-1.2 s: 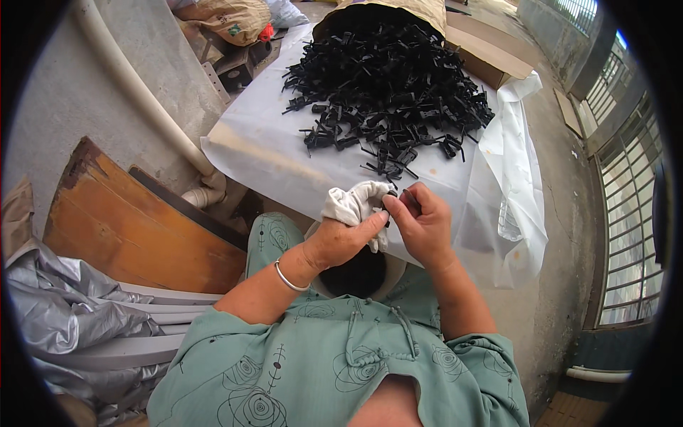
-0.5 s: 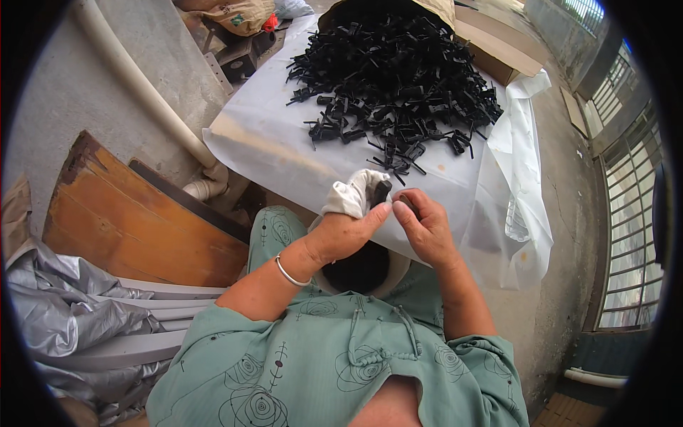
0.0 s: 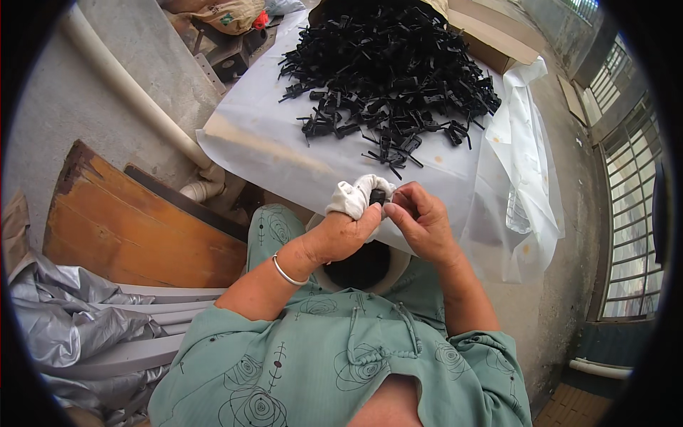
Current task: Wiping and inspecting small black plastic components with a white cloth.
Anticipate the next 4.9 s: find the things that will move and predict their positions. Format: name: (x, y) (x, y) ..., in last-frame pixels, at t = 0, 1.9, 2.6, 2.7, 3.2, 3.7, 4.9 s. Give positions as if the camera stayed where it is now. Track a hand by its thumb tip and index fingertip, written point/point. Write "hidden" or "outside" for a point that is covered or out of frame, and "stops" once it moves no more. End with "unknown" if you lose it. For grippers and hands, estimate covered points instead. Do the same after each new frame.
white cloth: (355, 196) (349, 203) (351, 195) (347, 192) (350, 196) (339, 184) (352, 195)
small black plastic component: (395, 159) (376, 196) (374, 196) (367, 192) (371, 195) hidden hidden
small black plastic component: hidden (382, 153) (382, 153) (382, 153) (382, 153) (385, 154) (380, 186)
left hand: (378, 209)/(390, 191) (375, 203)/(377, 180) (374, 206)/(388, 187) (370, 202)/(382, 183) (373, 208)/(382, 193) (368, 188)/(369, 174) (377, 198)/(381, 176)
right hand: (386, 205)/(394, 207) (379, 197)/(381, 211) (380, 206)/(386, 201) (377, 205)/(384, 205) (378, 203)/(382, 213) (399, 170)/(404, 171) (381, 187)/(373, 203)

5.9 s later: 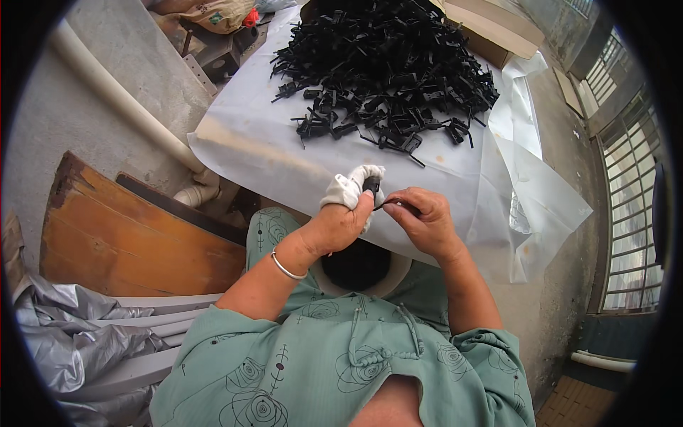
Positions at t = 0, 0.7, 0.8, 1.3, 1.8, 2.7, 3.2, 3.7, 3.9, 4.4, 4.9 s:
white cloth: (348, 189) (357, 201) (353, 201) (342, 191) (349, 187) (350, 201) (352, 194) (352, 203) (342, 201) (351, 178) (349, 189)
small black plastic component: (411, 143) (411, 143) (411, 143) (411, 154) (383, 182) (378, 195) (377, 195) (373, 196) (364, 194) hidden hidden
small black plastic component: hidden hidden hidden hidden (390, 151) (390, 151) (390, 151) (390, 151) (390, 151) (384, 181) (386, 189)
left hand: (372, 190)/(377, 169) (378, 204)/(386, 186) (376, 207)/(383, 189) (365, 194)/(375, 193) (379, 189)/(382, 176) (375, 203)/(379, 183) (376, 200)/(386, 179) (373, 206)/(381, 192) (364, 205)/(370, 190) (376, 184)/(384, 164) (385, 197)/(388, 180)
right hand: (386, 206)/(390, 203) (381, 197)/(383, 213) (377, 197)/(378, 213) (417, 171)/(422, 168) (384, 202)/(397, 202) (382, 195)/(374, 212) (388, 202)/(390, 204) (377, 201)/(378, 214) (372, 197)/(374, 206) (393, 189)/(394, 169) (392, 183)/(399, 189)

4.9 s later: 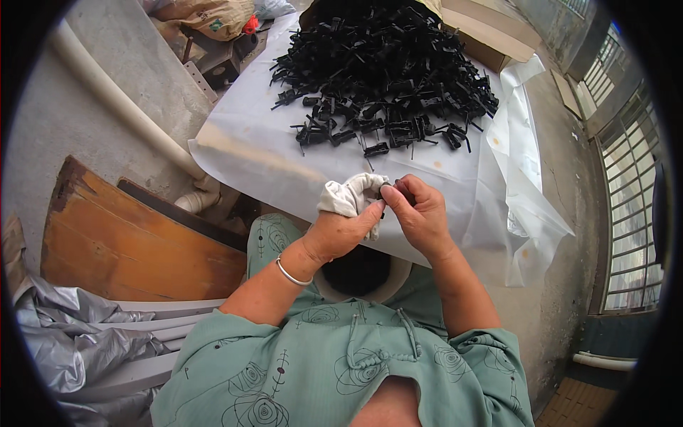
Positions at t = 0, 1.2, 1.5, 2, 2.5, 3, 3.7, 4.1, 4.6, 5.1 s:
white cloth: (348, 195) (349, 198) (344, 196) (340, 210) (339, 175) (346, 189) (346, 191) (349, 195) (347, 190) (354, 196)
small black plastic component: (384, 195) (373, 201) (364, 195) (361, 206) hidden hidden hidden hidden hidden hidden
small black plastic component: (376, 151) (376, 151) (376, 151) (376, 151) (370, 171) (381, 188) (381, 193) (380, 191) (371, 188) (377, 194)
left hand: (383, 203)/(386, 186) (371, 204)/(380, 185) (369, 205)/(377, 192) (367, 217)/(368, 201) (366, 178)/(369, 156) (378, 199)/(385, 180) (382, 203)/(388, 182) (380, 201)/(382, 179) (375, 196)/(381, 173) (378, 203)/(387, 184)
right hand: (390, 189)/(397, 194) (383, 204)/(387, 196) (381, 204)/(384, 208) (368, 208)/(370, 219) (382, 200)/(390, 198) (387, 187)/(390, 198) (386, 194)/(386, 208) (387, 192)/(381, 205) (386, 212)/(388, 204) (384, 202)/(391, 210)

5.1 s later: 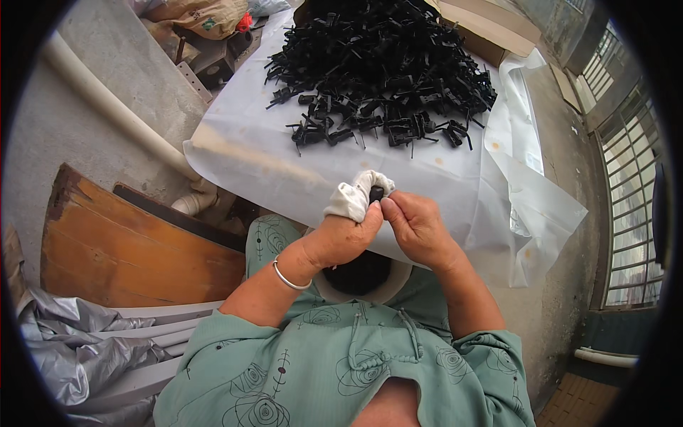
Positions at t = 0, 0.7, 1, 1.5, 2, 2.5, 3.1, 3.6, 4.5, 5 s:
white cloth: (352, 197) (346, 204) (342, 189) (351, 197) (348, 200) (346, 190) (344, 191) (330, 199) (332, 182) (340, 193)
small black plastic component: (399, 135) (407, 143) (405, 159) (387, 196) (376, 197) (368, 188) (366, 195) (355, 209) hidden hidden
small black plastic component: hidden hidden hidden (406, 155) (406, 155) (406, 155) (406, 155) (402, 154) (364, 184) (375, 195)
left hand: (377, 204)/(386, 184) (374, 218)/(380, 199) (376, 191)/(376, 171) (385, 208)/(391, 185) (377, 202)/(383, 178) (372, 195)/(377, 173) (374, 204)/(384, 188) (362, 206)/(365, 184) (357, 176)/(362, 166) (373, 190)/(378, 177)
right hand: (383, 203)/(390, 211) (421, 155)/(424, 143) (420, 187)/(423, 184) (389, 194)/(395, 203) (383, 197)/(378, 208) (385, 210)/(389, 202) (382, 202)/(388, 213) (386, 174)/(391, 176) (376, 204)/(376, 192) (380, 190)/(392, 194)

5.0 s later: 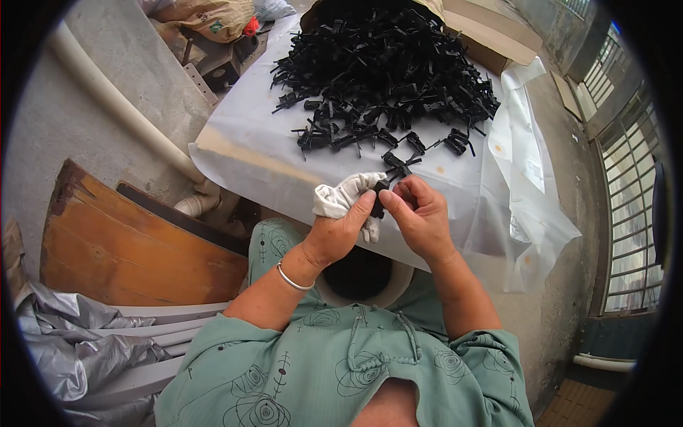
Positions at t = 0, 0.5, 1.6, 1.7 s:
right hand: (384, 195)/(395, 199) (377, 198)/(379, 212) (386, 210)/(389, 198) (385, 210)/(388, 195)

